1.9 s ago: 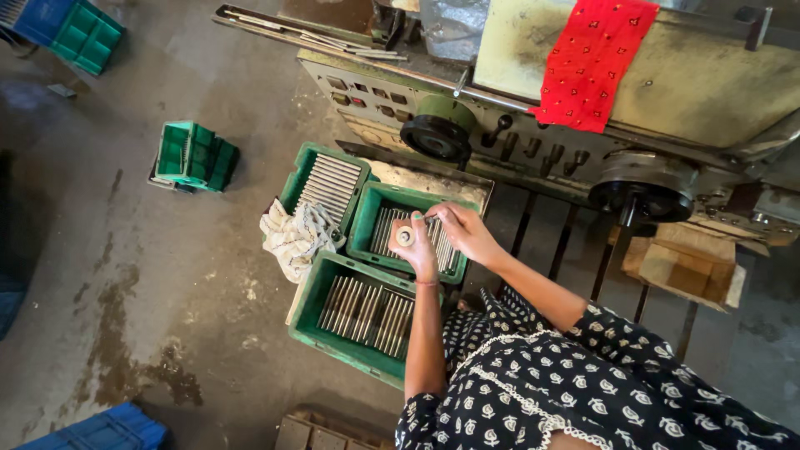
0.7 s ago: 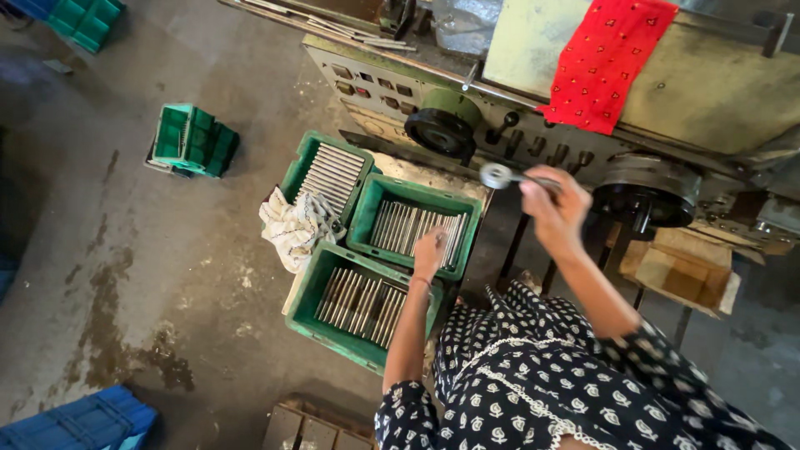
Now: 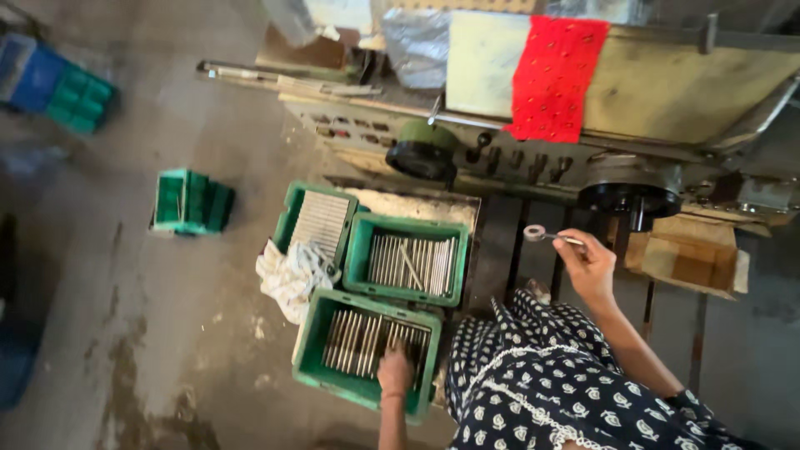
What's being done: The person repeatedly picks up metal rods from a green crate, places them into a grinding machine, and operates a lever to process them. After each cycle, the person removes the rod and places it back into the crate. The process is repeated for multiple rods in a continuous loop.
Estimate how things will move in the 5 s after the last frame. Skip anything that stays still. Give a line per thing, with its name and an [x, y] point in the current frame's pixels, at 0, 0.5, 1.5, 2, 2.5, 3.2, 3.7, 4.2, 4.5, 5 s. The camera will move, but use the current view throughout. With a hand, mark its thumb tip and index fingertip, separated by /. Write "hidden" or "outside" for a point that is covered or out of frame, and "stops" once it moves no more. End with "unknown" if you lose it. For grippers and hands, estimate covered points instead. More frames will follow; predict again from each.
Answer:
steel rod: hidden [406, 345] [634, 181] [610, 122] [590, 110] [648, 43] outside outside outside outside
ring-shaped metal clamp with screw: [542, 235] [549, 234] [634, 167] [603, 133] [597, 98] [667, 18] outside outside outside outside
left hand: [404, 354]/[399, 330] [414, 339]/[415, 320] [677, 160]/[671, 142] [662, 110]/[655, 94] [646, 63]/[642, 63] outside outside outside outside outside
right hand: [558, 242]/[562, 234] [577, 244]/[580, 235] [709, 171]/[709, 160] [692, 110]/[665, 129] [651, 85]/[660, 77] outside outside outside outside outside

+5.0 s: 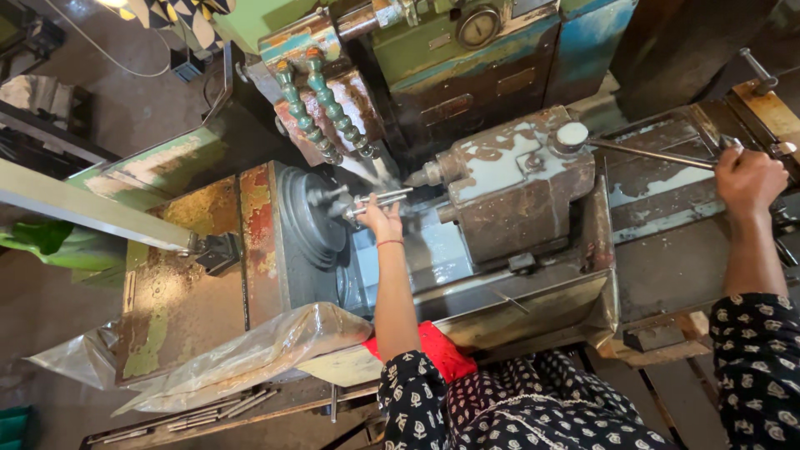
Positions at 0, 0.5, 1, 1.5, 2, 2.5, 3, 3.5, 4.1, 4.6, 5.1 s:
steel rod: [380, 205] [371, 205] [378, 212] [377, 352] outside outside outside outside outside outside outside
ring-shaped metal clamp with screw: [350, 215] [341, 220] [350, 229] [370, 345] outside outside outside outside outside outside outside
long steel lever: [654, 154] [650, 166] [672, 176] stops
left hand: [372, 194]/[358, 196] [354, 196]/[354, 192] [346, 194]/[354, 194] [389, 343]/[387, 352] outside outside outside outside outside outside outside
right hand: [738, 146]/[737, 160] [723, 171]/[727, 188] [774, 200]/[754, 209] [672, 348]/[668, 354] [628, 387]/[625, 384] outside outside outside outside outside outside

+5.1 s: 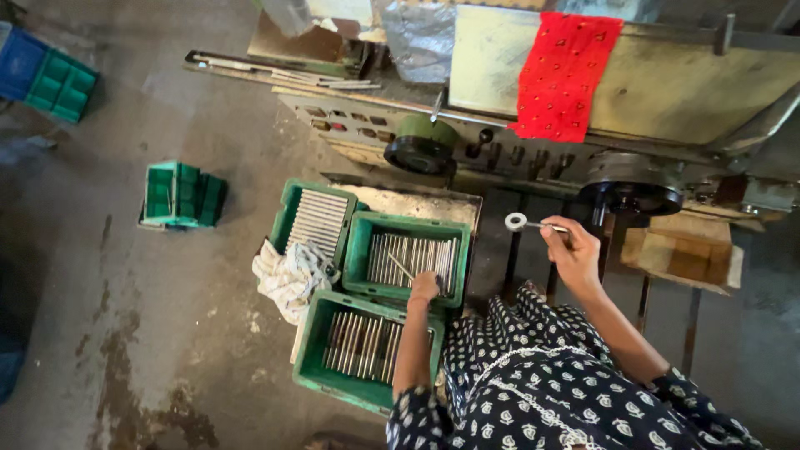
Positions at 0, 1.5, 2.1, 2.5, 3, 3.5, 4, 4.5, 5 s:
steel rod: hidden [457, 240] [648, 201] [667, 193] [645, 213] [653, 183] [621, 207] [605, 209] [473, 241]
ring-shaped metal clamp with screw: [524, 222] [595, 218] [660, 179] [665, 191] [674, 169] [656, 179] [646, 172] [620, 179] [460, 221]
left hand: [439, 276]/[439, 269] [465, 248]/[467, 245] [660, 189]/[652, 171] [693, 199]/[681, 179] [683, 167]/[675, 174] [689, 174]/[673, 175] [653, 165]/[643, 166] [639, 174]/[628, 173] [450, 208]/[455, 226]
right hand: [545, 231]/[545, 223] [610, 229]/[609, 221] [698, 198]/[693, 185] [705, 183]/[692, 208] [687, 203]/[706, 186] [679, 201]/[694, 192] [683, 211]/[674, 219] [650, 217]/[668, 227] [628, 260]/[627, 267]

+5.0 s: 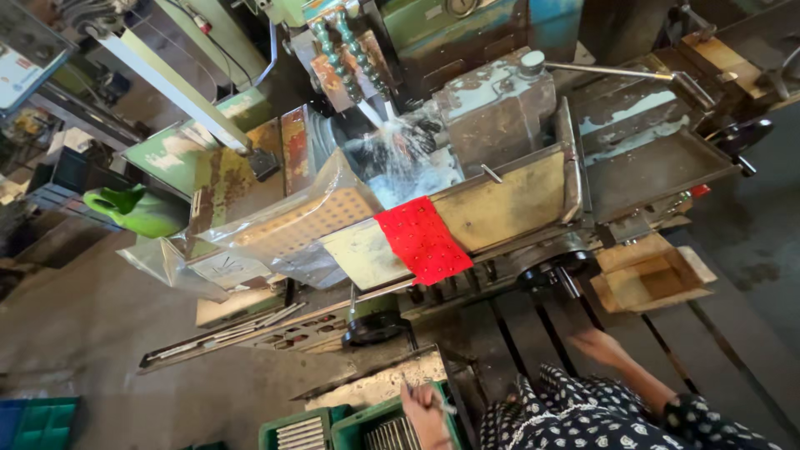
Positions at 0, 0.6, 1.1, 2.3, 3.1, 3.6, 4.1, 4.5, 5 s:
steel rod: hidden hidden hidden hidden [393, 130] [398, 114] [391, 132] [383, 134] [381, 131]
steel rod: [431, 400] [405, 380] [409, 264] [402, 150] [414, 150] [392, 125] [395, 132] [385, 132] [384, 127]
ring-shaped metal clamp with screw: [410, 387] [382, 369] [395, 228] [378, 138] [386, 132] [367, 130] [371, 136] [362, 139] [362, 137]
long steel lever: [609, 71] [609, 71] [609, 71] [583, 54] [577, 48] [574, 44] stops
left hand: [396, 381]/[408, 396] [367, 355]/[377, 371] [402, 221]/[401, 224] [380, 126]/[381, 130] [387, 117]/[382, 119] [388, 113]/[375, 115] [383, 122]/[372, 126] [376, 125]/[366, 130] [373, 121]/[362, 129]
right hand: [561, 338]/[568, 342] [584, 324]/[577, 320] [631, 97]/[633, 114] [630, 41]/[644, 59] [632, 38]/[644, 52] [635, 36]/[641, 46] [634, 34]/[638, 44] [635, 35]/[640, 46] [626, 50]/[639, 66]

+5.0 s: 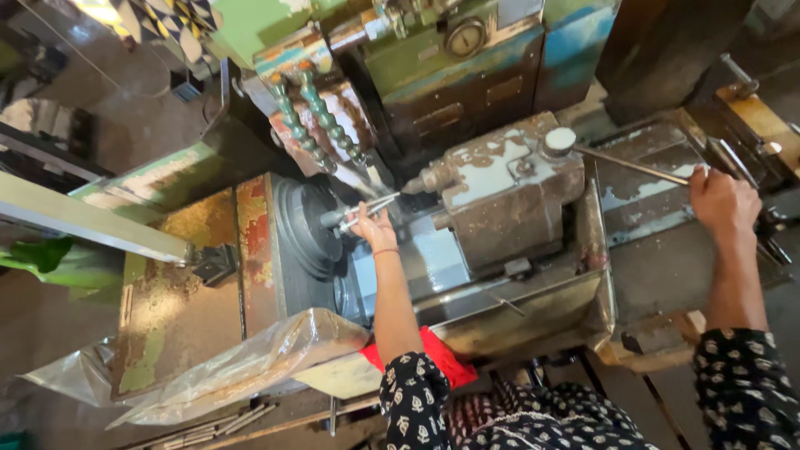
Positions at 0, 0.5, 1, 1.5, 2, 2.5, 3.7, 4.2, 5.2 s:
steel rod: [371, 212] [371, 209] [374, 219] [356, 395] outside outside outside outside outside
ring-shaped metal clamp with screw: [345, 226] [345, 220] [348, 223] [344, 388] outside outside outside outside outside
long steel lever: [635, 166] [638, 170] [656, 187] stops
left hand: [362, 202]/[347, 208] [359, 197]/[347, 203] [348, 194]/[346, 203] [359, 380]/[364, 388] outside outside outside outside outside
right hand: [696, 169]/[707, 188] [708, 176]/[708, 190] [755, 239]/[741, 253] [657, 352]/[651, 358] outside/[469, 444] outside outside outside outside

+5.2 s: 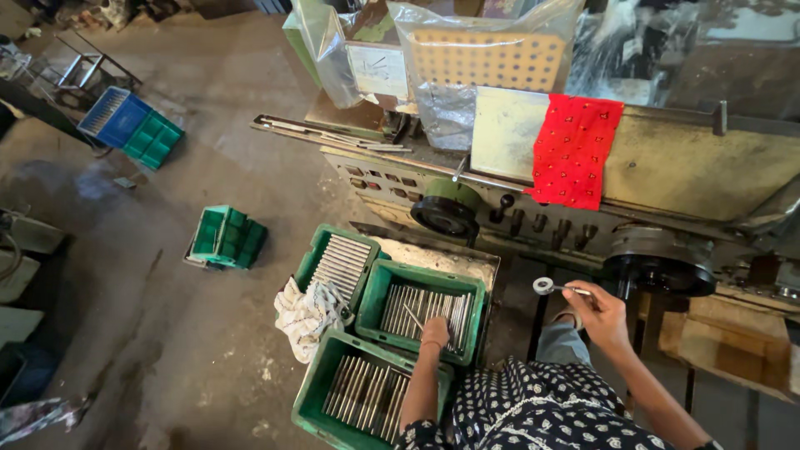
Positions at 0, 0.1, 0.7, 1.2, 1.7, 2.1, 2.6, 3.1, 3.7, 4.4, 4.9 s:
steel rod: hidden hidden hidden hidden hidden hidden [485, 306] [630, 225] [608, 237] [589, 259] [599, 238]
ring-shaped metal clamp with screw: [550, 286] [548, 288] [557, 298] [554, 307] [557, 313] [566, 304] [599, 264] [648, 213] [618, 237] [611, 218] [608, 238]
left hand: [445, 321]/[447, 320] [450, 324]/[452, 321] [443, 390]/[440, 403] [448, 392]/[444, 400] [446, 394]/[442, 397] [443, 394]/[439, 392] [470, 308]/[464, 303] [635, 227]/[633, 202] [637, 252]/[621, 228] [617, 215]/[613, 220] [629, 236]/[619, 236]
right hand: [568, 294]/[568, 285] [566, 297]/[566, 288] [571, 306]/[572, 297] [569, 317]/[570, 309] [570, 318]/[572, 309] [579, 312]/[582, 303] [615, 277]/[617, 269] [679, 226]/[676, 216] [658, 239]/[641, 245] [628, 235]/[638, 231] [637, 259]/[641, 251]

